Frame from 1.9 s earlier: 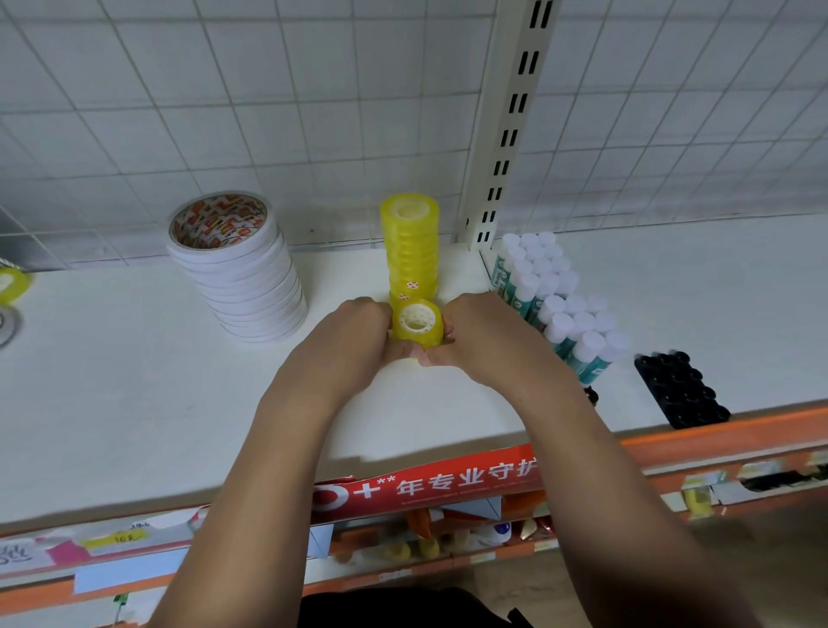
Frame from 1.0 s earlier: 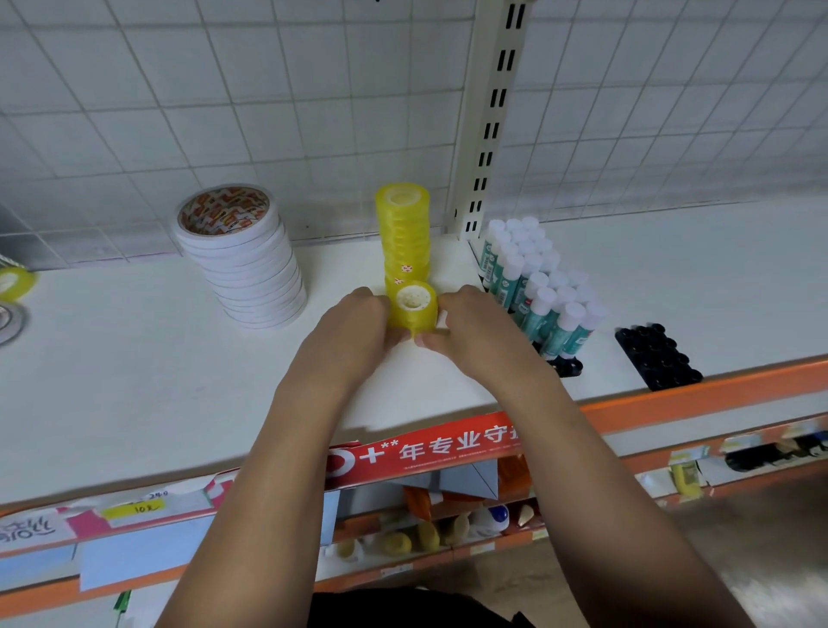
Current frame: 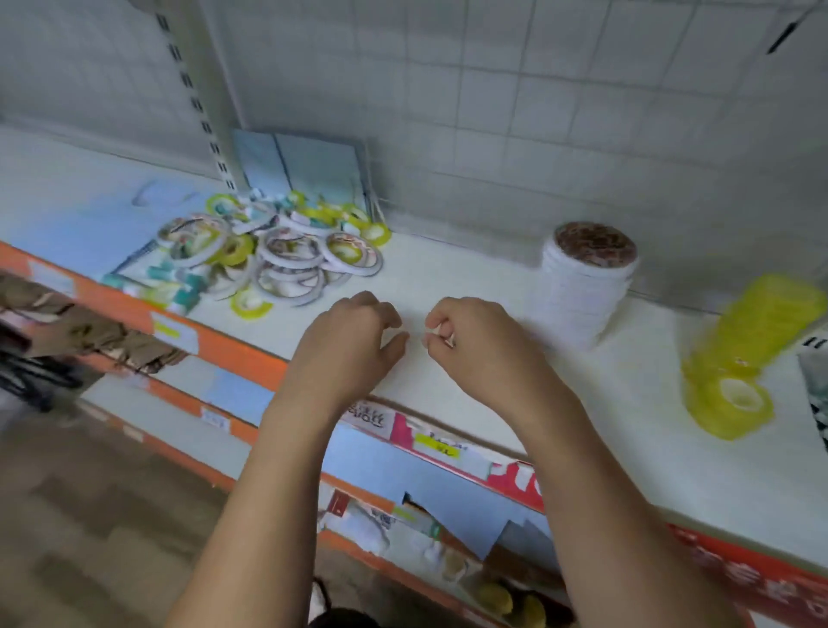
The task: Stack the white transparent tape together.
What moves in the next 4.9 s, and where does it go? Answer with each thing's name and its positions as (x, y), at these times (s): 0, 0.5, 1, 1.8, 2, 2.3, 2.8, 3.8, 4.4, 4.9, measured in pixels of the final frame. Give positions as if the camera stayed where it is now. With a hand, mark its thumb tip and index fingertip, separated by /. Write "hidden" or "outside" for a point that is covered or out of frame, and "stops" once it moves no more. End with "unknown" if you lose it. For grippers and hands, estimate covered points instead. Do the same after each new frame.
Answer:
white tape ring: (290, 247) (290, 247) (296, 246) (316, 253) (345, 274) (419, 308) (473, 331) (541, 376) stops
white tape ring: (351, 253) (351, 253) (350, 248) (375, 267) (416, 297) (502, 353) (531, 372) (537, 385) (545, 381) (545, 381)
left hand: (407, 331)/(401, 315) (248, 265)/(253, 260) (289, 249)/(293, 236) (325, 279)/(309, 246) (357, 302)/(346, 266) (425, 339)/(422, 302) (484, 367)/(479, 324) (522, 411)/(499, 370) (501, 392)/(481, 366) (315, 331)/(309, 322)
right hand: (428, 332)/(427, 325) (280, 273)/(283, 272) (318, 248)/(346, 238) (338, 277)/(362, 236) (374, 307)/(404, 265) (452, 357)/(492, 314) (480, 385)/(542, 325) (546, 419)/(581, 391) (565, 396)/(584, 369) (338, 323)/(344, 316)

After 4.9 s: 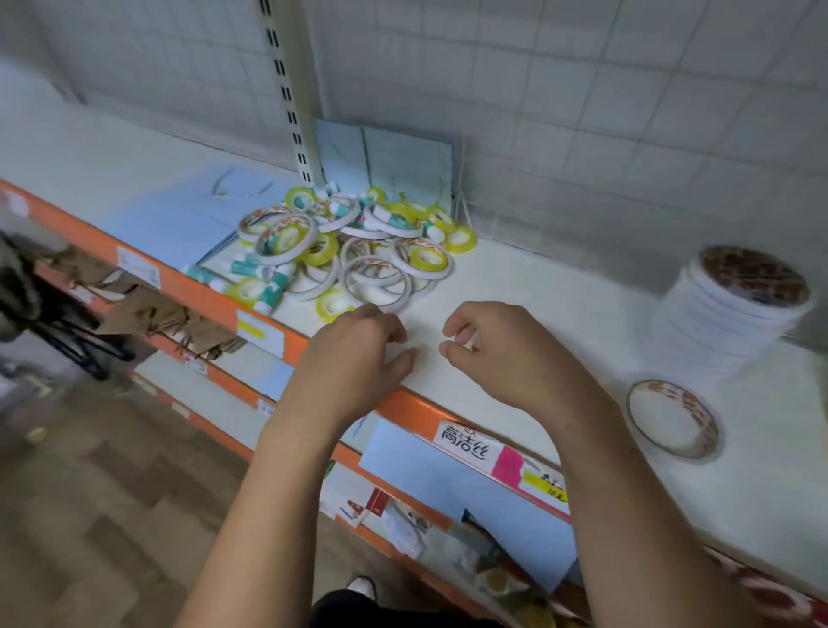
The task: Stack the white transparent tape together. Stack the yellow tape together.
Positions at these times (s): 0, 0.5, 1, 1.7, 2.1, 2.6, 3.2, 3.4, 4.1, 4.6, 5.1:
white tape ring: (376, 282) (376, 282) (373, 280) (361, 285) (443, 320) (598, 369) (697, 417) (694, 418) (689, 416) (686, 414) (688, 409)
white tape ring: (423, 258) (423, 258) (421, 257) (447, 270) (525, 323) (674, 410) (683, 427) (674, 427) (668, 421) (665, 419) hidden
left hand: (416, 347)/(406, 335) (381, 307)/(373, 279) (388, 310)/(384, 275) (372, 314)/(364, 288) (454, 355)/(436, 324) (608, 411)/(576, 374) (708, 466)/(672, 411) (702, 481)/(685, 384) (669, 470)/(629, 400) (656, 460)/(621, 401) (516, 372)/(506, 354)
right hand: (442, 342)/(445, 332) (403, 304)/(408, 299) (405, 263)/(434, 264) (407, 270)/(453, 250) (483, 338)/(521, 327) (631, 431)/(691, 422) (686, 478)/(734, 424) (681, 475)/(725, 436) (673, 469)/(716, 431) (673, 478)/(725, 438) (556, 367)/(563, 354)

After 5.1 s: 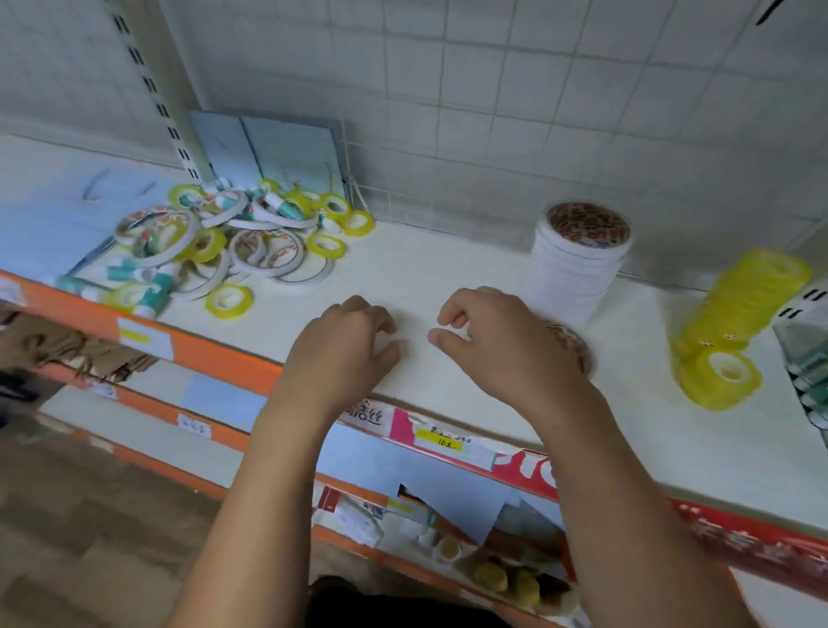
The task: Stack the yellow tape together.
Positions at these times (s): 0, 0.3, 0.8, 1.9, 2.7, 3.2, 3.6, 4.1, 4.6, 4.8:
small yellow tape roll: (326, 245) (326, 245) (326, 245) (316, 248) (413, 305) (645, 356) (708, 353) (772, 358) (763, 360) (773, 360)
small yellow tape roll: (334, 206) (334, 206) (334, 206) (334, 206) (481, 302) (737, 364) (762, 361) (770, 371) (747, 371) (752, 371)
left hand: (401, 339)/(394, 324) (288, 318)/(289, 305) (247, 256)/(253, 251) (318, 264)/(313, 244) (424, 330)/(426, 305) (649, 381)/(637, 347) (712, 374)/(694, 339) (761, 374)/(744, 343) (738, 384)/(707, 350) (745, 383)/(715, 349)
right hand: (430, 327)/(439, 315) (310, 308)/(323, 297) (296, 256)/(288, 264) (320, 213)/(338, 211) (470, 324)/(488, 304) (708, 385)/(747, 369) (733, 381)/(770, 362) (744, 397)/(776, 368) (746, 390)/(760, 382) (744, 387)/(762, 392)

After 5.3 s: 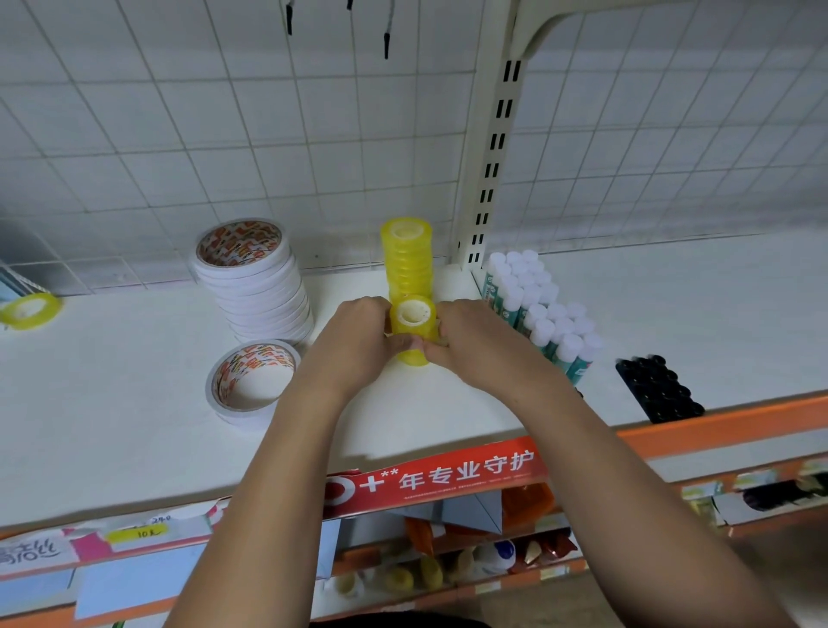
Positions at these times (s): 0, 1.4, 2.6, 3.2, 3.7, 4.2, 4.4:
small yellow tape roll: (414, 315) hidden hidden (243, 334) hidden hidden hidden
small yellow tape roll: (28, 309) (28, 309) outside (87, 352) (331, 341) (409, 309) (413, 304)
small yellow tape roll: outside outside outside (29, 349) (268, 353) (348, 321) (357, 307)
left hand: (420, 338)/(394, 331) outside outside (61, 364)/(60, 342) (296, 372)/(286, 353) (369, 335)/(353, 317) (378, 323)/(362, 303)
right hand: (413, 341)/(439, 339) outside outside (89, 371)/(102, 353) (322, 355)/(338, 340) (394, 325)/(405, 311) (394, 325)/(413, 303)

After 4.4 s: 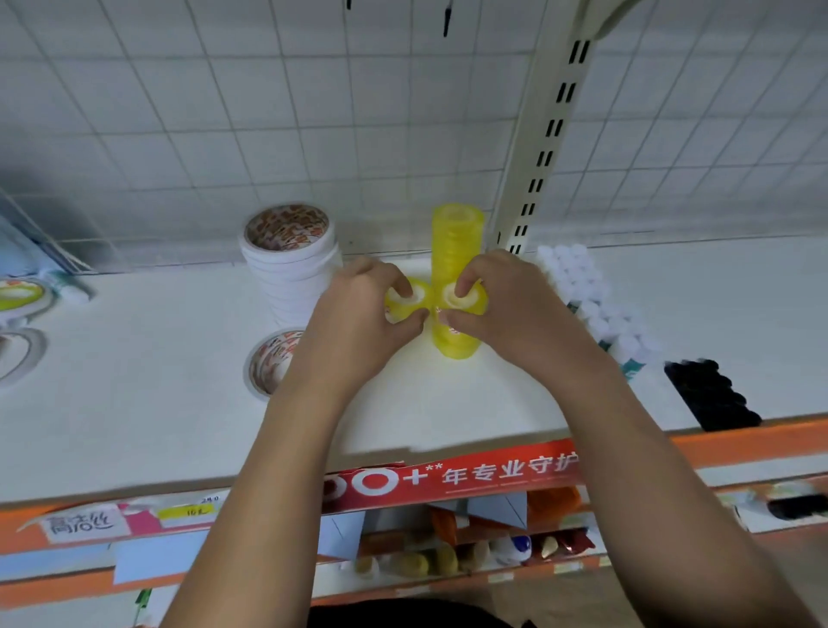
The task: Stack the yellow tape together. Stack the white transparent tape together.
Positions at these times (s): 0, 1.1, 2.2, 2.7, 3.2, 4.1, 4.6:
small yellow tape roll: (408, 298) (458, 290) stops
white tape ring: outside outside outside outside outside outside (131, 341)
white tape ring: (8, 356) (8, 356) (8, 356) (8, 356) (15, 361) (52, 369) (234, 353)
left hand: (425, 314)/(408, 293) (456, 316)/(436, 298) (149, 365)/(141, 357) outside outside outside (147, 375)/(124, 352)
right hand: (440, 317)/(459, 295) (462, 322)/(490, 319) (172, 379)/(172, 381) outside outside outside/(13, 369) (186, 399)/(217, 356)

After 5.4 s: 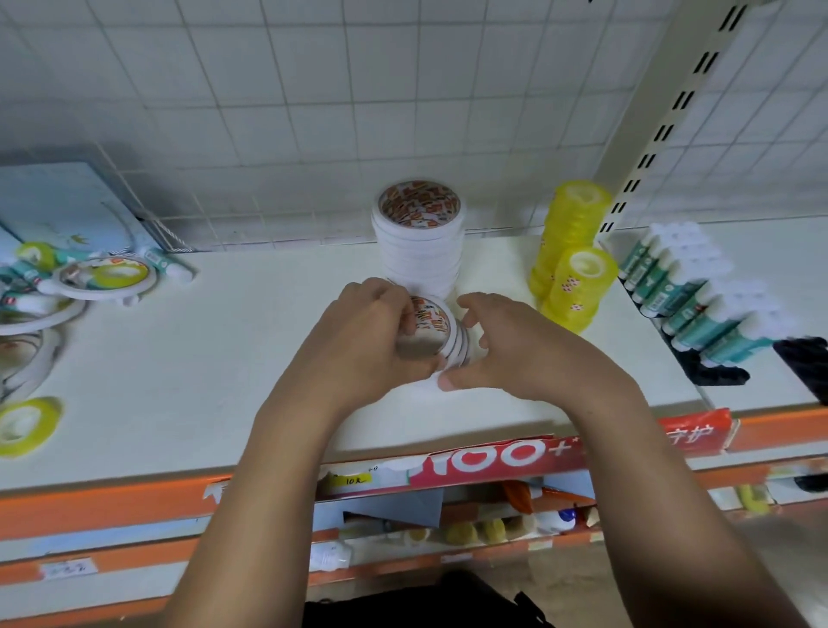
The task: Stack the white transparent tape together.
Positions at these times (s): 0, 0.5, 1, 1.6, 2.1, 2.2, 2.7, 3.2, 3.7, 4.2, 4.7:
white tape ring: (417, 326) (414, 330) (430, 330) (426, 333) (432, 330) stops
white tape ring: outside outside outside outside outside outside outside outside outside outside (18, 342)
white tape ring: outside outside outside outside outside outside outside outside outside outside (176, 314)
left hand: (439, 362)/(407, 331) (419, 386)/(393, 340) (436, 391)/(399, 336) (427, 394)/(398, 348) (315, 368)/(300, 359) (273, 380)/(259, 372) outside outside outside outside (28, 381)/(46, 308)
right hand: (434, 384)/(450, 313) (443, 395)/(469, 367) (445, 395)/(467, 367) (438, 395)/(452, 352) (352, 358)/(354, 351) (285, 369)/(286, 358) (4, 423)/(14, 405) outside outside outside (123, 366)/(140, 284)

